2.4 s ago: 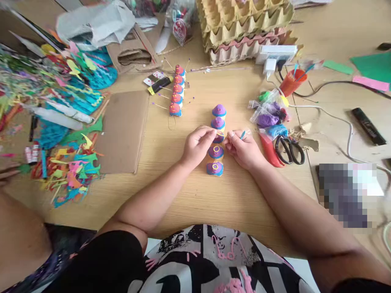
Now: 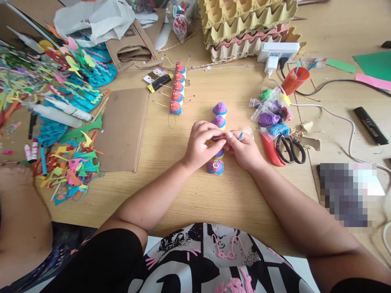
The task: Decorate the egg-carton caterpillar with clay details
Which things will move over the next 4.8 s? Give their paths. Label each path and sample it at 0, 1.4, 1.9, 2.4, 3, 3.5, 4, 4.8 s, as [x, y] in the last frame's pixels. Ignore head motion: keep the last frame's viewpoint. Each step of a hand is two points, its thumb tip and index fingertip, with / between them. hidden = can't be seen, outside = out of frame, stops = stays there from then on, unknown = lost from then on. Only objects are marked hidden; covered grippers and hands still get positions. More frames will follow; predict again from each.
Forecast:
left hand: [225, 138]/[225, 136] [224, 139]/[228, 133] [222, 134]/[222, 134] [223, 136]/[224, 133] [222, 133]/[219, 138] [221, 131]/[217, 137] [221, 132]/[216, 137] [214, 125]/[218, 137]
right hand: [225, 131]/[228, 146] [225, 134]/[228, 138] [229, 131]/[228, 135] [228, 132]/[229, 137] stops

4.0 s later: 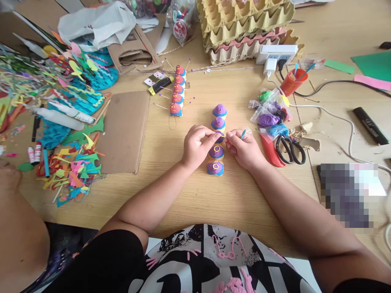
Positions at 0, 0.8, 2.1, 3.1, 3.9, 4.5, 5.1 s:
left hand: [220, 133]/[216, 138] [213, 127]/[217, 139] [217, 134]/[218, 127] [222, 140]/[221, 130] [224, 137]/[219, 130] stops

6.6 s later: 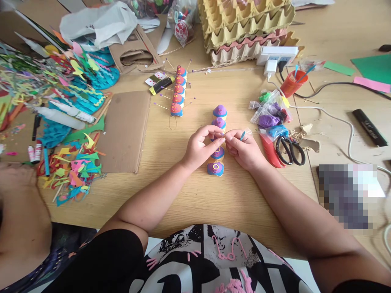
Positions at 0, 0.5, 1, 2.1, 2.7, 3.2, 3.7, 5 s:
blue sculpting tool: [243, 135] [240, 142] [242, 135] [241, 136] [242, 136] [242, 134] [241, 134] [239, 132]
left hand: [225, 138]/[222, 133] [224, 137]/[221, 130] [227, 139]/[222, 129] [219, 131]/[213, 125] [220, 132]/[217, 130] [220, 132]/[217, 133] [216, 130]/[216, 133] [214, 129]/[213, 132]
right hand: [226, 135]/[225, 140] [240, 122]/[228, 141] [227, 134]/[228, 143] [222, 139]/[219, 138] [225, 134]/[226, 139] [222, 131]/[225, 137] stops

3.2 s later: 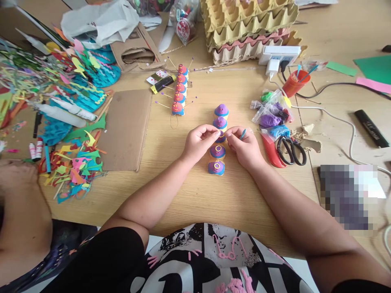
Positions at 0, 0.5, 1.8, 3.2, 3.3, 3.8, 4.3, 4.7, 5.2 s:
left hand: [221, 132]/[219, 132] [218, 129]/[217, 132] [215, 128]/[214, 131] [218, 125]/[219, 132] [218, 126]/[220, 132] [218, 127]/[219, 134] [214, 125]/[218, 131] stops
right hand: [223, 131]/[226, 137] [223, 130]/[226, 137] [223, 130]/[225, 135] [228, 124]/[226, 136] [229, 124]/[225, 136] [227, 124]/[223, 135] [227, 125]/[222, 133] [227, 126]/[220, 132] [225, 127]/[218, 132]

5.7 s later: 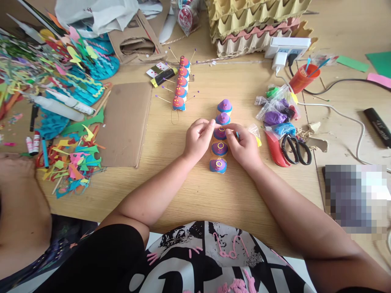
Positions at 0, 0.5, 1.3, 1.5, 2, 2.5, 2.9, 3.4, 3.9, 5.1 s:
blue sculpting tool: [237, 135] [241, 132] [255, 126] [257, 127] [253, 131] [247, 135] [245, 130] [252, 127] [252, 128] [243, 134]
small plastic bag of yellow clay: [257, 137] [257, 134] [237, 133] [238, 134] [237, 136] [233, 136] [233, 132] hidden hidden [257, 134]
small pinch of yellow clay: hidden hidden hidden hidden hidden hidden [228, 130] [224, 125] [221, 124] [228, 131]
left hand: [215, 119]/[220, 129] [216, 119]/[221, 128] [210, 115]/[215, 120] [212, 116]/[217, 121] [233, 138]/[230, 132] [233, 137]/[231, 136] [226, 130]/[227, 128] [222, 128]/[225, 125] [220, 125]/[222, 125] [227, 131]/[228, 130]
right hand: [225, 129]/[220, 129] [229, 125]/[222, 128] [238, 127]/[241, 120] [240, 119]/[240, 120] [240, 120]/[232, 120] [234, 124]/[227, 125] [229, 130]/[228, 135] [240, 123]/[239, 136] [237, 121]/[237, 137] [230, 130]/[230, 142]

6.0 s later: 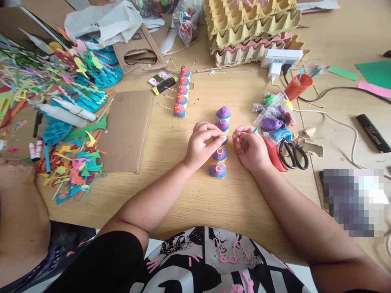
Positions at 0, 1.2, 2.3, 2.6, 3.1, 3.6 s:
blue sculpting tool: [254, 131] [247, 137] [250, 136] [250, 137] [248, 137] [246, 137]
small plastic bag of yellow clay: [243, 142] [253, 135] stops
right hand: [237, 131]/[239, 133] [229, 137]/[225, 139] [235, 132]/[233, 143] [232, 136]/[231, 139] stops

